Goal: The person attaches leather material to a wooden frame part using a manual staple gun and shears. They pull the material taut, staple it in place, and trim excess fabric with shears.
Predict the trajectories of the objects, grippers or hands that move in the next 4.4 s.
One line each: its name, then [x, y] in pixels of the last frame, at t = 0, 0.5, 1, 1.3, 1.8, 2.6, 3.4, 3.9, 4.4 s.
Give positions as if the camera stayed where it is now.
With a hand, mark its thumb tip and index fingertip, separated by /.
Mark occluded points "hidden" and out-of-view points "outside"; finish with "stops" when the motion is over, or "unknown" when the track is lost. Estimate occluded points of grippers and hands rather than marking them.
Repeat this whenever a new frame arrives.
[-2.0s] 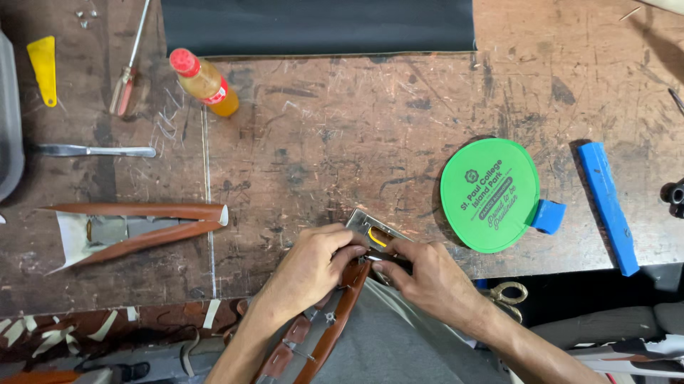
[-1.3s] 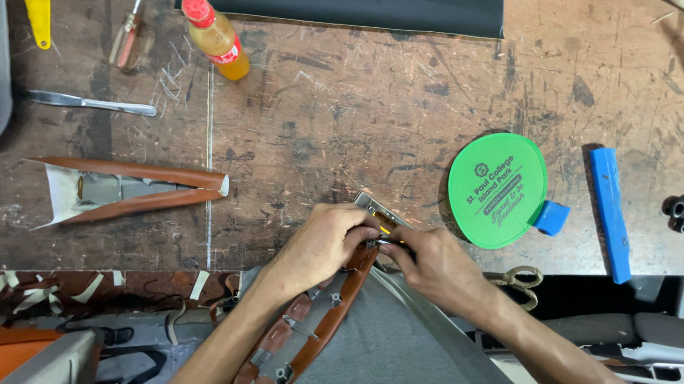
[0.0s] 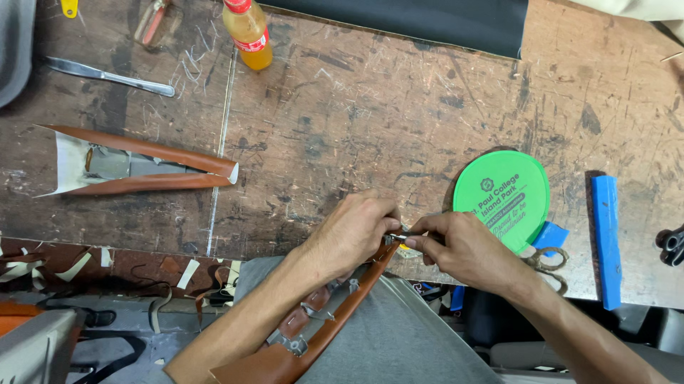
brown leather-covered armrest piece: [316, 309] [329, 316] [326, 315] [328, 317] [334, 320] [339, 322] [341, 312] [333, 272] [358, 245]
brass-handled metal shears: [476, 246] [495, 241] [499, 245] [496, 245] [510, 229] [501, 230] [440, 254] [474, 272] [493, 274]
left hand: [397, 221]/[392, 227] [407, 237]/[401, 232] [406, 230]/[396, 238] [401, 246]/[393, 241] [410, 250]/[412, 245] [417, 253]/[420, 252] [416, 228]/[423, 216] [237, 308]/[226, 222] [303, 295]/[292, 260]
right hand: [405, 240]/[412, 243] [411, 246]/[410, 237] [414, 250]/[418, 246] [416, 251]/[415, 245] [421, 262]/[414, 244] [424, 266]/[424, 256] [414, 248]/[412, 245] [453, 240]/[437, 233] [480, 234]/[455, 219]

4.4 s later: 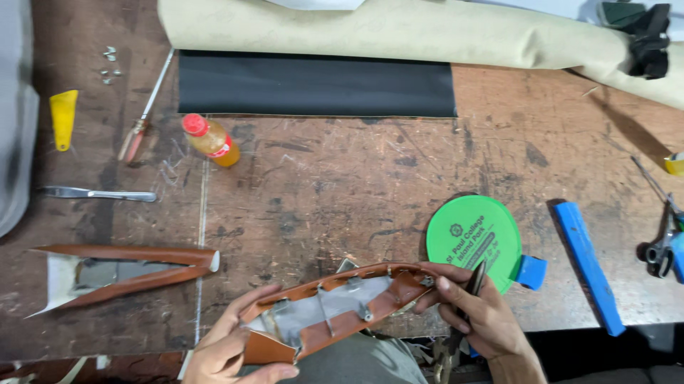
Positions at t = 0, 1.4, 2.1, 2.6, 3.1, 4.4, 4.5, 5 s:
brown leather-covered armrest piece: [333, 307] [374, 265] [378, 234] [373, 232] [381, 227] [315, 209] [319, 207] [308, 203]
brass-handled metal shears: [463, 317] [421, 300] [389, 282] [387, 278] [397, 293] [415, 231] stops
metal staple gun with yellow trim: [358, 277] [358, 277] [358, 277] [358, 277] [358, 277] [376, 283] [378, 281] [340, 286]
left hand: [286, 365]/[274, 331] [324, 299]/[320, 290] [342, 279]/[322, 246] [351, 296]/[353, 281] [351, 289]/[350, 277] [312, 255]/[314, 249] [312, 250]/[312, 246] [312, 248]/[312, 240]
right hand: [443, 280]/[421, 268] [405, 278]/[409, 268] [362, 280]/[363, 258] [364, 273]/[366, 255] [373, 291]/[364, 262] [356, 306]/[368, 271] [358, 303]/[370, 272] [336, 293]/[352, 276]

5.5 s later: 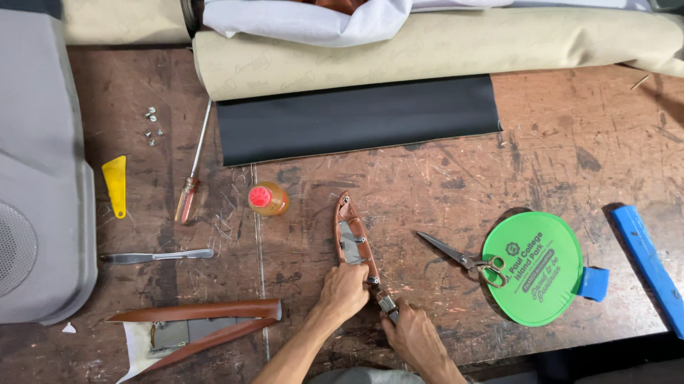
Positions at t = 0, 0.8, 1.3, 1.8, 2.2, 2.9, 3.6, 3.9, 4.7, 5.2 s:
brown leather-covered armrest piece: [354, 242] [356, 240] [368, 242] [456, 346] [454, 344] [447, 353] [435, 354] [422, 348] [405, 322] [416, 279]
metal staple gun with yellow trim: [392, 313] [438, 316] [456, 305] [469, 326] stops
left hand: [361, 288]/[362, 282] [375, 301]/[366, 275] [371, 297]/[369, 285] [423, 357]/[414, 344] [417, 347]/[401, 326] [431, 377]/[421, 371] outside outside [414, 371]/[412, 367] [408, 335]/[385, 309]
right hand: [385, 316]/[397, 311] [426, 320]/[441, 320] [440, 321]/[466, 303] outside/[489, 304] [449, 367]/[487, 302] [427, 370]/[444, 304] [450, 308]/[432, 301] [446, 329]/[423, 314] [388, 344]/[410, 309] [397, 296]/[426, 276]

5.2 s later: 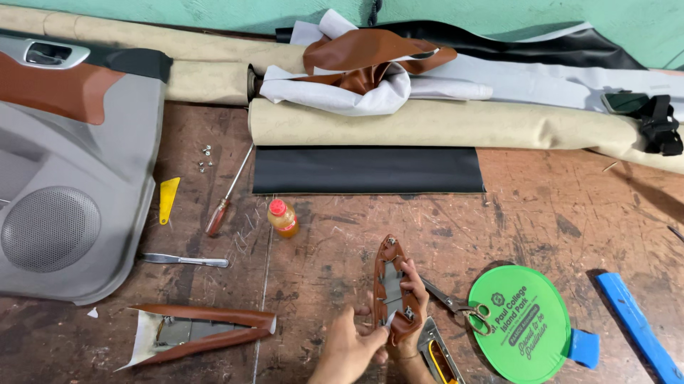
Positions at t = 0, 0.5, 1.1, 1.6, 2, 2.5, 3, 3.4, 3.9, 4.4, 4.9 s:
brown leather-covered armrest piece: [393, 288] [386, 286] [378, 264] [375, 263] [374, 265] [372, 266] [371, 265] [372, 267] [385, 262] [386, 266] [393, 293]
metal staple gun with yellow trim: [439, 357] [439, 357] [431, 361] [418, 363] [402, 347] [401, 347] [398, 344] [399, 342] [440, 354] [445, 363] [445, 363]
left hand: [382, 332]/[366, 313] [385, 330]/[371, 306] [393, 300]/[373, 277] [390, 300]/[371, 276] [387, 296]/[371, 276] [385, 294]/[370, 274] [383, 293]/[370, 278] [383, 293]/[372, 278] [382, 300]/[376, 276] [401, 325]/[401, 291] [390, 346]/[397, 322]
right hand: [377, 302]/[402, 287] [376, 308]/[390, 275] [408, 352]/[428, 328] [420, 368]/[426, 360] [393, 340]/[404, 343] [387, 336]/[402, 340] [382, 332]/[391, 346] [384, 334]/[396, 342] [418, 361]/[445, 344] [421, 340]/[432, 325] [411, 299]/[390, 302]

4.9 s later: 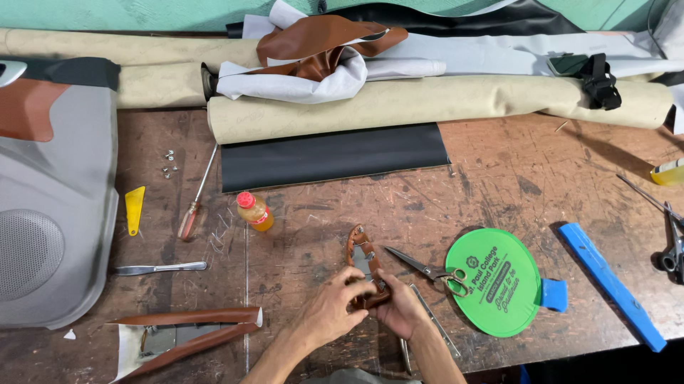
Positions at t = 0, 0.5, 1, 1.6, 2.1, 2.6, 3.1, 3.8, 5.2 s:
brown leather-covered armrest piece: [364, 265] [367, 258] [367, 258] [365, 258] [362, 270] [363, 269] [360, 257] [339, 242] [339, 259]
metal staple gun with yellow trim: [426, 325] [426, 325] [426, 325] [426, 325] [426, 325] [426, 325] [426, 325] [419, 316] [398, 305]
left hand: [366, 315]/[371, 291] [362, 305]/[355, 293] [360, 302]/[357, 293] [358, 306]/[361, 298] [351, 299]/[365, 289] [358, 309]/[365, 298] [359, 293]/[365, 290] [373, 263]/[367, 260] [371, 271]/[372, 278]
right hand: [383, 268]/[364, 274] [382, 268]/[368, 271] [382, 269]/[368, 267] [381, 268]/[368, 269] [378, 272]/[367, 282] [379, 275]/[369, 284] [377, 271]/[366, 267] [390, 335]/[417, 306] [391, 310]/[402, 303]

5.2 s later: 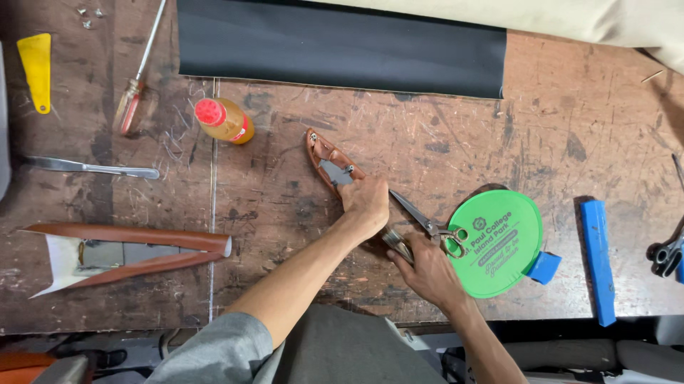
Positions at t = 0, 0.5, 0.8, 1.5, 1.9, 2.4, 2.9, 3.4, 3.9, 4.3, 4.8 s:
brown leather-covered armrest piece: [340, 175] [336, 172] [333, 173] [341, 182] [339, 183] [338, 184] [339, 184] [393, 237] [413, 256] [417, 257] [396, 253]
metal staple gun with yellow trim: [402, 250] [408, 243] [401, 237] [407, 236] [407, 240] [399, 239] [417, 259] [408, 278] stops
left hand: [375, 197]/[374, 206] [372, 204]/[369, 204] [371, 202]/[370, 207] [370, 210]/[374, 204] [367, 214]/[368, 211] [368, 218]/[366, 215] [363, 214]/[367, 216] [356, 241]/[371, 225] [327, 223]/[344, 211] [347, 239]/[349, 218] [322, 220]/[322, 209]
right hand: [392, 253]/[404, 245] [397, 247]/[410, 240] [392, 243]/[407, 244] [399, 241]/[410, 234] [400, 245]/[411, 231] [398, 246]/[407, 233] [413, 269]/[426, 243] [378, 273]/[423, 224] [465, 283]/[476, 249] [461, 282]/[477, 253] [447, 284]/[466, 253]

